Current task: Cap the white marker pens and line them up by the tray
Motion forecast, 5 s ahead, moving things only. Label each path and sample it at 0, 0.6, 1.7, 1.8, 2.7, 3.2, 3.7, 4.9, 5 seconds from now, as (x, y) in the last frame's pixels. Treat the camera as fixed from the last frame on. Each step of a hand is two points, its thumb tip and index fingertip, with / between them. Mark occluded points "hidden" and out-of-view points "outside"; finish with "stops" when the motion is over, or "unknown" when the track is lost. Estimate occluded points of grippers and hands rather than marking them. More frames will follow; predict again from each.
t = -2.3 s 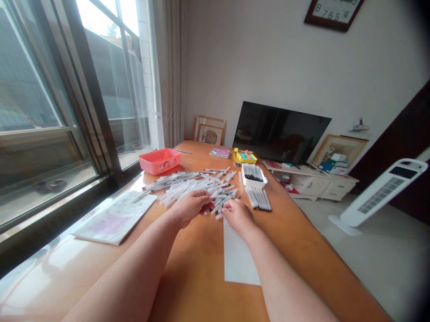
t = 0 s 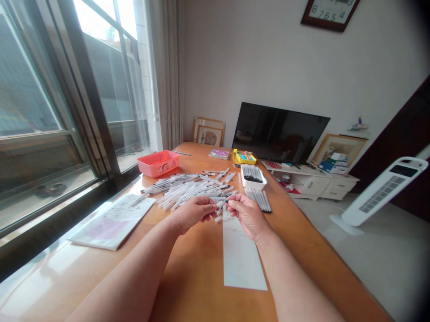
right hand: (230, 202)/(230, 201) (226, 205)/(225, 204) (230, 202)/(229, 201) (230, 203)/(229, 201) (228, 205)/(228, 203) (227, 208)/(230, 210) (227, 208)/(230, 211) (231, 197)/(231, 210) (234, 195)/(229, 204)

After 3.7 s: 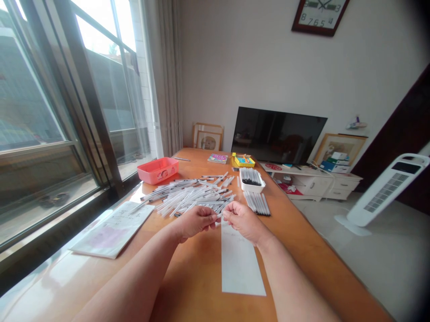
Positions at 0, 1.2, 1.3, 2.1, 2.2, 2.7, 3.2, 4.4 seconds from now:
white marker pen: (219, 216) (222, 212) (221, 210) (219, 210) (219, 210) (221, 211) (223, 211) (225, 208)
left hand: (222, 217)/(218, 226) (222, 213)/(220, 223) (222, 211)/(221, 221) (221, 210)/(220, 220) (221, 210)/(221, 221) (222, 213)/(221, 223) (225, 215)/(221, 226) (217, 205)/(214, 212)
right hand: (223, 213)/(226, 216) (227, 202)/(228, 216) (230, 200)/(226, 209) (223, 208)/(220, 205) (225, 206)/(220, 204) (224, 204)/(228, 213) (227, 202)/(231, 213) (234, 198)/(235, 207)

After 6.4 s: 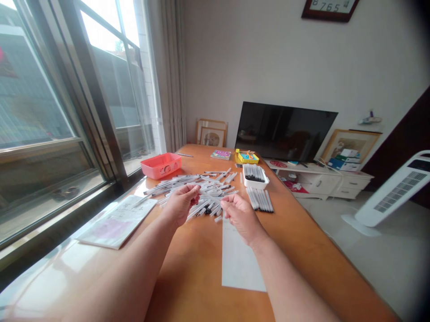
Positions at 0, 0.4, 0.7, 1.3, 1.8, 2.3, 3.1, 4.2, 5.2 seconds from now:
white marker pen: (212, 198) (205, 198) (205, 199) (207, 199) (220, 208) (256, 186) (266, 199) hidden hidden
left hand: (202, 188)/(201, 191) (201, 185)/(203, 186) (201, 184)/(203, 185) (203, 185)/(204, 187) (193, 182)/(193, 184) (193, 182)/(190, 181) (195, 184)/(193, 184) (204, 212)/(209, 212) (209, 209)/(210, 211)
right hand: (223, 201)/(223, 204) (213, 209)/(208, 207) (211, 210)/(207, 207) (212, 210)/(208, 208) (223, 205)/(223, 213) (265, 194)/(263, 198) (263, 203)/(263, 209) (239, 202)/(240, 206) (236, 207)/(231, 196)

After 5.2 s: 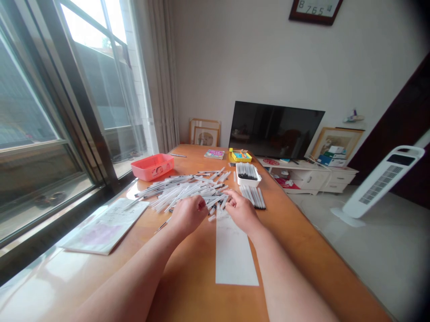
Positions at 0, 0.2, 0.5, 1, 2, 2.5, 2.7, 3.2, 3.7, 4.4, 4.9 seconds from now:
white marker pen: hidden hidden hidden hidden hidden hidden hidden (223, 199) (217, 195) (222, 196) (207, 201)
thin black ink refill: hidden hidden hidden hidden hidden hidden (225, 218) hidden hidden (199, 190) (189, 187)
left hand: (202, 209)/(203, 211) (216, 208)/(214, 213) (221, 216)/(221, 216) (210, 206)/(209, 209) (228, 224)/(225, 223) (213, 220)/(215, 223) (215, 217)/(214, 222) (208, 207)/(210, 211) (209, 195)/(207, 194) (190, 184)/(188, 187) (180, 178)/(180, 179)
right hand: (229, 205)/(224, 195) (231, 204)/(226, 199) (241, 196)/(238, 195) (246, 194)/(242, 192) (247, 194)/(244, 192) (246, 194)/(244, 193) (247, 193)/(245, 192) (237, 192)/(235, 189) (228, 194)/(228, 191) (231, 190)/(229, 194) (212, 210)/(217, 219)

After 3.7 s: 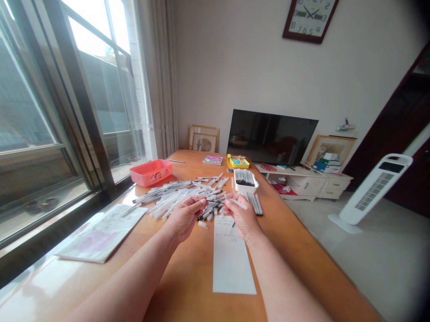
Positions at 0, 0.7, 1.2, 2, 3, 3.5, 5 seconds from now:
white marker pen: (216, 201) (221, 203) (206, 207) (198, 206) (210, 213) (192, 212) (199, 218)
thin black ink refill: hidden (198, 196) (188, 193) (190, 197) hidden hidden hidden
left hand: (208, 202)/(205, 201) (189, 191)/(187, 193) (179, 185)/(180, 185) (189, 189)/(191, 191) (209, 208)/(208, 214) (196, 195)/(197, 199) (207, 206)/(210, 210)
right hand: (226, 200)/(227, 197) (229, 196)/(227, 200) (210, 216)/(215, 226) (208, 221)/(212, 230) (207, 215)/(210, 222) (211, 221)/(205, 220) (223, 203)/(222, 201)

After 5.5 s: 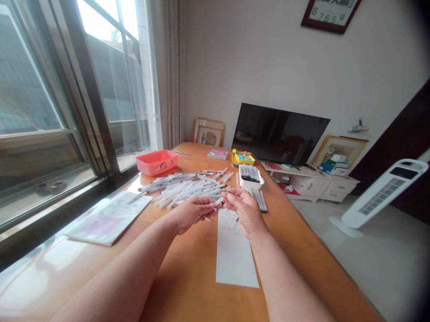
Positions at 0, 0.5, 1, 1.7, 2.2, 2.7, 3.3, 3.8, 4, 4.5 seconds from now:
white marker pen: (215, 205) (216, 204) (216, 204) (217, 205) (219, 208) (218, 208) (218, 208) (219, 207) (180, 211) (177, 213)
left hand: (219, 205)/(220, 211) (220, 205)/(219, 213) (220, 206)/(216, 214) (220, 208)/(218, 214) (221, 212)/(220, 215) (221, 211)/(219, 214) (220, 210)/(215, 216) (220, 208)/(215, 218) (219, 210)/(213, 214) (217, 212)/(214, 219)
right hand: (229, 194)/(229, 193) (225, 198)/(225, 196) (224, 198)/(223, 197) (223, 199)/(223, 201) (225, 197)/(230, 213) (224, 199)/(230, 213) (226, 198)/(230, 210) stops

